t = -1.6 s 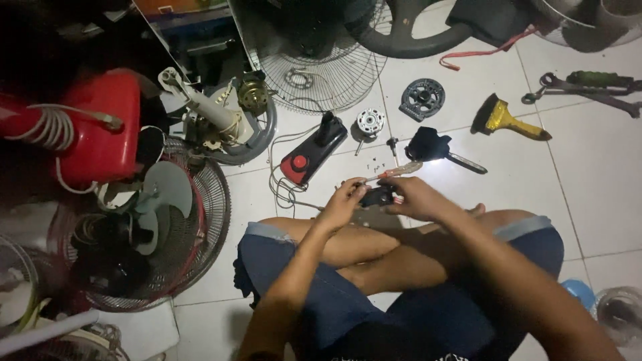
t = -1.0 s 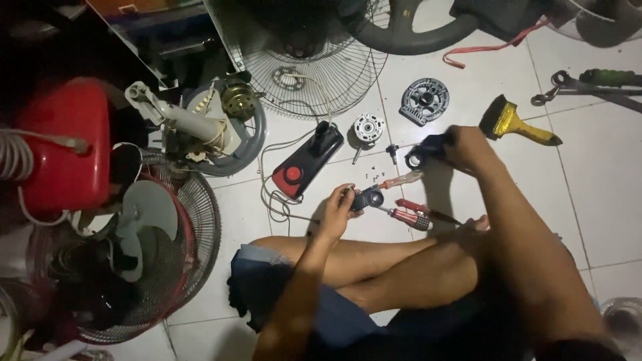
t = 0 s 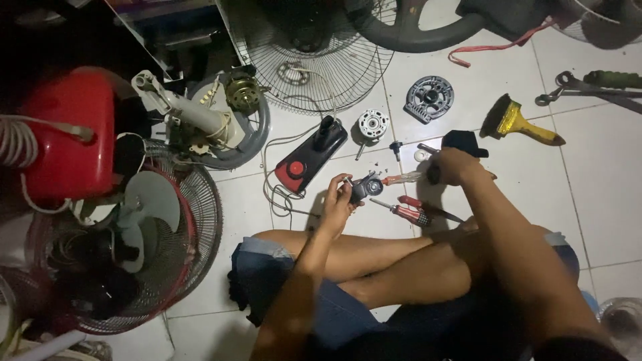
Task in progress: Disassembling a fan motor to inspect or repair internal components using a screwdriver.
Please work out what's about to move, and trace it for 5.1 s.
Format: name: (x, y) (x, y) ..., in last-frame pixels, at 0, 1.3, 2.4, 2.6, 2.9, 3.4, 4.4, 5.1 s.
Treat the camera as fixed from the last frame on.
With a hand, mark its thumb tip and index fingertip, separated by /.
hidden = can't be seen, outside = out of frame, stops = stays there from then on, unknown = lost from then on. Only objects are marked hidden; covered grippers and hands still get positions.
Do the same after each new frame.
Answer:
black plastic gearbox housing: (367, 188) (364, 193) (366, 197) (364, 198) stops
small white plastic gear: (421, 155) (382, 195) (376, 197) (375, 196) (374, 196) (375, 196) (369, 196) (369, 204)
dark ring nut: (434, 173) hidden (443, 188) stops
left hand: (346, 183)/(348, 177) (350, 189)/(362, 179) (353, 189)/(364, 183) (352, 189)/(365, 182) (353, 188)/(365, 182) (352, 188)/(363, 183) (349, 182)/(360, 188) (352, 181)/(362, 191)
right hand: (440, 179)/(435, 168) (390, 199)/(390, 192) (383, 190)/(382, 186) (379, 201)/(382, 192) (379, 204)/(382, 196) (381, 203)/(384, 196) (377, 207)/(375, 201) (374, 208)/(374, 197)

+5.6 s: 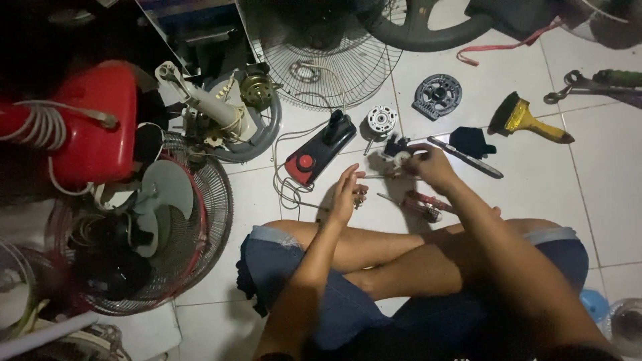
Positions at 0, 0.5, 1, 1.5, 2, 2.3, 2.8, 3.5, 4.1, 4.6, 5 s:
black plastic gearbox housing: (395, 150) (417, 139) (423, 138) stops
small white plastic gear: (401, 159) (424, 147) stops
small black gearbox cover: (358, 199) (355, 196) (356, 196) (355, 194) (362, 196) (363, 195) (363, 182) (402, 186) (411, 156) (412, 157) (421, 161)
screwdriver with clear and orange handle: (386, 176) (386, 176) (386, 176) (386, 176) (386, 176) (386, 176) (400, 178) (399, 175) (404, 177) (408, 179) (412, 180)
long flat metal tool: (465, 157) (465, 157) (461, 153) (449, 148) (474, 151) stops
left hand: (354, 172)/(358, 166) (351, 175)/(358, 172) (357, 177)/(356, 179) (346, 182)/(345, 177) (359, 196)/(358, 190) (358, 191)/(355, 191) (353, 182)/(352, 181) (409, 199)/(390, 179) (414, 163)/(402, 151) (415, 163)/(410, 149) (363, 168)/(358, 153)
right hand: (413, 164)/(410, 152) (430, 152)/(437, 144) (436, 148)/(443, 145) (450, 166)/(459, 167) (446, 187)/(445, 174) (434, 198)/(428, 176) (414, 194)/(414, 181) (412, 195)/(413, 180) (425, 187)/(427, 175) (423, 164)/(424, 145) (417, 173)/(428, 152)

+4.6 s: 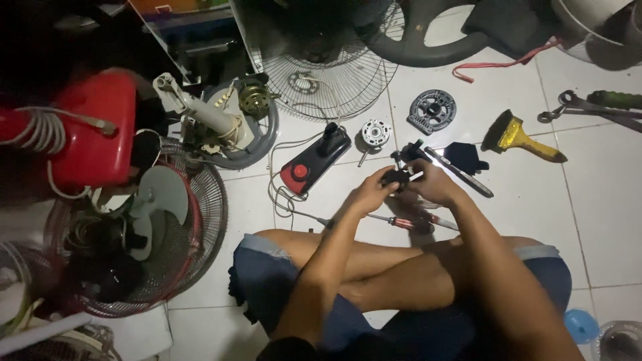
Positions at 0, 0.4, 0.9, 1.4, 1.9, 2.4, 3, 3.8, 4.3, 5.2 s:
black plastic gearbox housing: (411, 154) (411, 154) (411, 154) (411, 154) (411, 154) (411, 154) (411, 154) (414, 159) (417, 149) (413, 184)
small black gearbox cover: (396, 178) (405, 182) (411, 178) (415, 182) (426, 182) (426, 182) (424, 181) (418, 186) stops
left hand: (399, 185)/(395, 170) (349, 186)/(345, 170) (327, 172)/(303, 145) (372, 191)/(365, 170) (379, 186)/(375, 172) (375, 180)/(375, 175) (379, 174)/(377, 173) (385, 181)/(388, 178) (378, 174)/(383, 169) (359, 200)/(369, 201)
right hand: (407, 186)/(409, 166) (400, 194)/(412, 173) (418, 189)/(420, 172) (431, 193)/(433, 181) (441, 194)/(441, 190) (441, 194)/(442, 190) (441, 195)/(440, 175) (411, 185)/(424, 175) (420, 160)/(424, 150) (428, 167)/(401, 158)

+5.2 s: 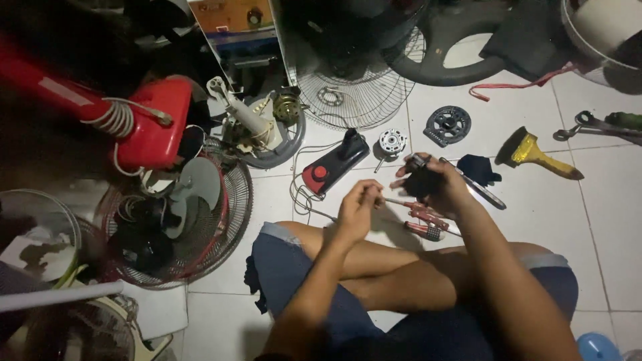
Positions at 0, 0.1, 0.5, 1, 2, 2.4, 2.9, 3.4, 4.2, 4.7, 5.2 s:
black plastic gearbox housing: (422, 180) (432, 173) (440, 160) (431, 158) (427, 165) (403, 195) (402, 220) (406, 226) (403, 221) (399, 215) (395, 208)
silver fan motor with shaft: (391, 143) (391, 143) (391, 143) (391, 143) (362, 158) (337, 178) (352, 184) (358, 191) (377, 197) (378, 190) (365, 188)
left hand: (373, 188)/(382, 189) (365, 181)/(373, 186) (378, 182)/(376, 183) (389, 173)/(375, 163) (371, 163)/(356, 141) (324, 176)/(331, 170) (349, 191)/(343, 168) (353, 204)/(349, 171) (375, 208)/(369, 178) (377, 206)/(369, 179) (381, 204)/(377, 182)
right hand: (434, 160)/(411, 155) (444, 154)/(428, 150) (440, 142)/(443, 145) (432, 138)/(433, 139) (438, 149)/(414, 140) (415, 185)/(398, 177) (409, 203)/(394, 208) (408, 207)/(395, 207) (404, 207)/(394, 205) (403, 222)/(394, 194) (387, 218)/(400, 195)

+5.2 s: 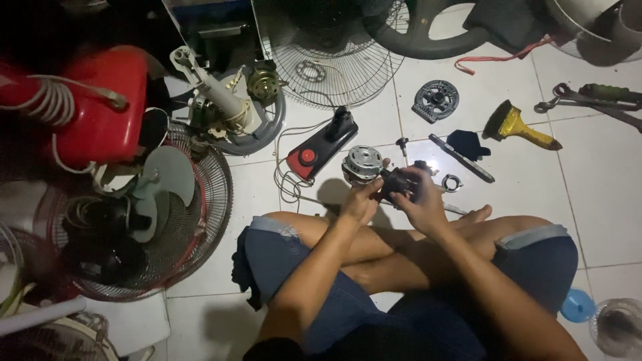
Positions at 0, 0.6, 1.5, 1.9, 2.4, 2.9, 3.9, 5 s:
black plastic gearbox housing: (399, 186) (392, 185) (386, 182) (387, 183) (382, 191) (382, 191) (332, 192) (347, 191)
silver fan motor with shaft: (363, 165) (361, 165) (367, 163) (367, 163) (356, 160) (356, 163) (299, 173) (317, 173)
left hand: (382, 182)/(374, 158) (390, 187)/(378, 166) (401, 189)/(347, 152) (402, 191)/(348, 152) (385, 179)/(374, 160) (387, 193)/(374, 171) (340, 188)/(317, 164) (359, 191)/(325, 165)
right hand: (391, 196)/(403, 171) (387, 193)/(397, 172) (387, 192)/(387, 174) (390, 197)/(389, 179) (391, 194)/(396, 177) (389, 195)/(394, 177) (391, 190)/(391, 184) (368, 201)/(368, 196)

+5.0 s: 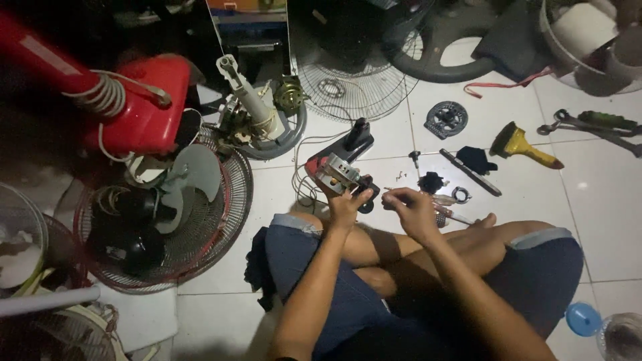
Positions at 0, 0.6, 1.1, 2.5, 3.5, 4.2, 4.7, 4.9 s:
black plastic gearbox housing: (365, 194) (378, 209) (374, 232) (380, 246) (378, 242) (382, 250) (380, 242) (378, 238)
silver fan motor with shaft: (338, 175) (350, 190) (346, 213) (355, 230) (353, 226) (358, 235) (356, 227) (354, 222)
left hand: (375, 194)/(346, 170) (384, 210)/(332, 185) (379, 236)/(378, 222) (391, 258)/(377, 260) (383, 251)/(387, 249) (396, 255)/(389, 252) (386, 249)/(390, 243) (382, 247)/(386, 245)
right hand: (386, 199)/(386, 195) (396, 221)/(397, 217) (394, 243)/(395, 240) (399, 268)/(397, 262) (398, 263)/(396, 263) (398, 260)/(399, 260) (400, 260)/(401, 253) (393, 260)/(396, 254)

